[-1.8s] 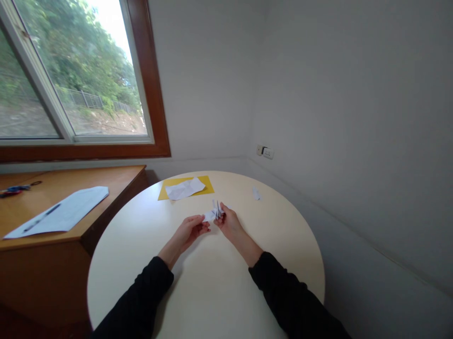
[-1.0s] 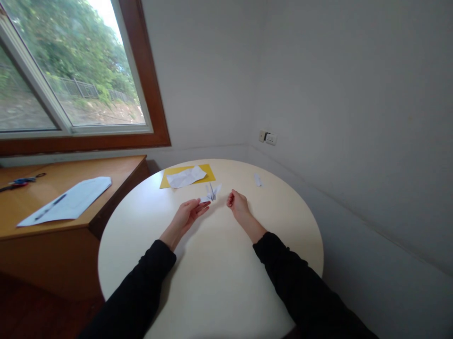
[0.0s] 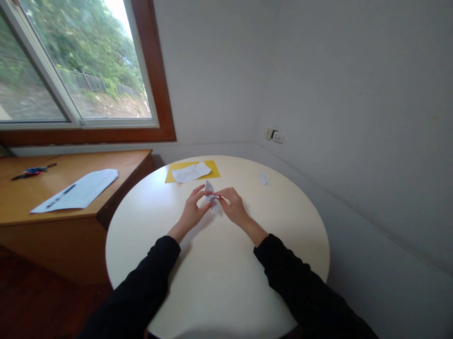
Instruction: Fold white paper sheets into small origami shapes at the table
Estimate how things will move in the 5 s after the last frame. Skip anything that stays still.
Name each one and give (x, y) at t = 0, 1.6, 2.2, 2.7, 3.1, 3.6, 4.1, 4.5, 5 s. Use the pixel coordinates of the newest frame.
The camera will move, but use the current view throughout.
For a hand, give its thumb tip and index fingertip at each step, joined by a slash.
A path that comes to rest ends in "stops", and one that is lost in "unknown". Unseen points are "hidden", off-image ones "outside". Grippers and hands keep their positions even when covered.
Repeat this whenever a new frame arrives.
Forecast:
small white folded origami figure: (212, 197) (211, 201) (209, 201) (209, 204) (210, 205) (209, 206) stops
left hand: (213, 203)/(212, 194) (197, 191)/(210, 190) (192, 190)/(205, 191) (198, 194)/(205, 193) (203, 197)/(208, 195) (206, 199)/(208, 197) (205, 204)/(207, 201) (205, 203)/(206, 201) (200, 198)/(200, 196)

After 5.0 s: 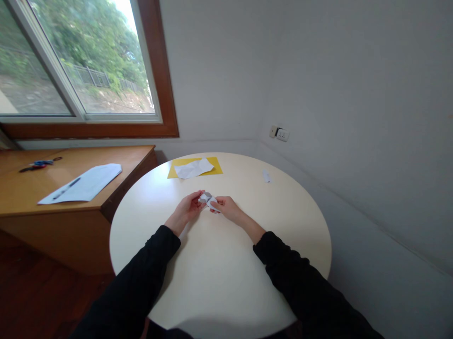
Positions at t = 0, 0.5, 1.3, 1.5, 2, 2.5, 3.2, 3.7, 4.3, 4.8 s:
right hand: (209, 202)/(212, 209) (209, 201)/(212, 208) (210, 203)/(212, 209) (209, 206)/(210, 211) (209, 212)/(206, 209) (209, 215)/(203, 209) (209, 205)/(210, 213) stops

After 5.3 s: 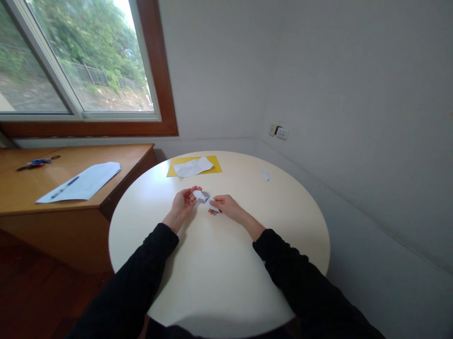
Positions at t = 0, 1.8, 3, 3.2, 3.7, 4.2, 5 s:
small white folded origami figure: (205, 200) (269, 180) stops
creased white paper sheet: (193, 167) (193, 167) (193, 167) (193, 167) (193, 167) (194, 166) (212, 190)
left hand: (192, 191)/(196, 186) (192, 192)/(189, 189) (190, 191)/(188, 189) (187, 186)/(184, 185) (180, 169)/(178, 171) (180, 170)/(178, 171) unknown
right hand: (208, 202)/(211, 209) (263, 185)/(269, 180) (242, 192)/(243, 183) (241, 192)/(241, 184) (241, 191)/(241, 184) (241, 192)/(240, 185) (229, 195)/(231, 187)

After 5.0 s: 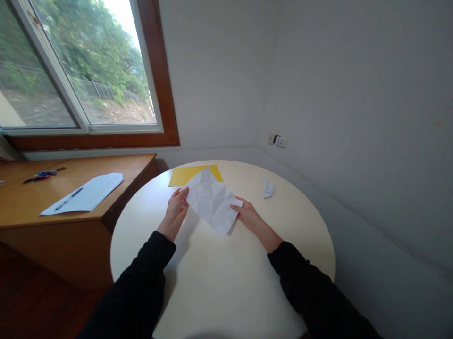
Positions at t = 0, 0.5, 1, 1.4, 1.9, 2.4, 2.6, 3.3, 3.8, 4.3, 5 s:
creased white paper sheet: (213, 201) (209, 198) (215, 210) (213, 209) (215, 208) (214, 207) (215, 204) (214, 204) (214, 207) (215, 208) (215, 201)

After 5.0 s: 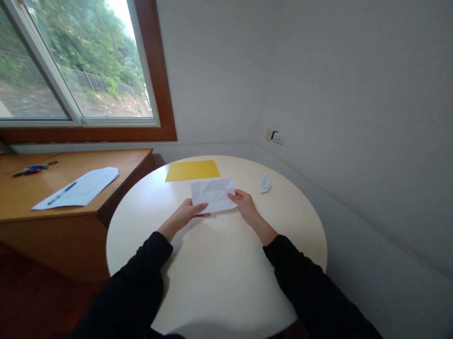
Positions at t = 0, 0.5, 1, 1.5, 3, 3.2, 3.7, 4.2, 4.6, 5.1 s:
creased white paper sheet: (213, 195) (211, 193) (211, 201) (208, 202) (210, 204) stops
left hand: (209, 205)/(210, 203) (206, 201)/(208, 199) (199, 202)/(201, 196) (190, 201)/(190, 190) (203, 216)/(209, 206) (202, 216)/(209, 205) (202, 214)/(209, 205) (205, 214)/(213, 205) stops
right hand: (228, 194)/(228, 194) (224, 200)/(222, 198) (226, 201)/(223, 198) (229, 204)/(220, 202) (217, 214)/(215, 214) (218, 209)/(216, 214) (218, 207)/(220, 211) (216, 209)/(219, 211) (217, 210)/(219, 206) (221, 208)/(219, 205)

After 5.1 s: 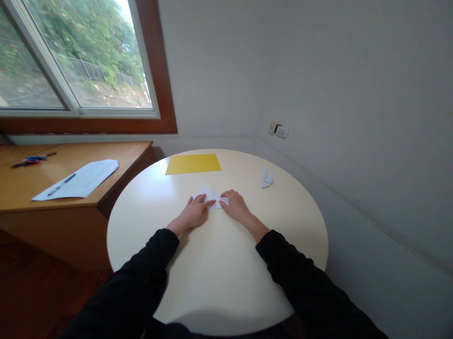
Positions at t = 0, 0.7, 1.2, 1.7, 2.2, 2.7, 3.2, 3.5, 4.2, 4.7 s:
creased white paper sheet: (214, 199) (213, 198) (223, 208) (223, 208) (222, 210) stops
left hand: (206, 208)/(214, 201) (206, 206)/(211, 200) (212, 213)/(219, 210) (212, 214)/(219, 209) (212, 214)/(220, 208) (211, 213)/(219, 208) (211, 214)/(221, 205) (211, 214)/(220, 206) (210, 214)/(220, 206) (211, 210)/(217, 203)
right hand: (222, 201)/(221, 198) (219, 200)/(216, 203) (230, 196)/(229, 194) (231, 199)/(230, 189) (232, 202)/(226, 201) (232, 205)/(224, 205) (227, 209)/(222, 205) (225, 205)/(224, 206) (232, 203)/(231, 204) (229, 206)/(227, 203)

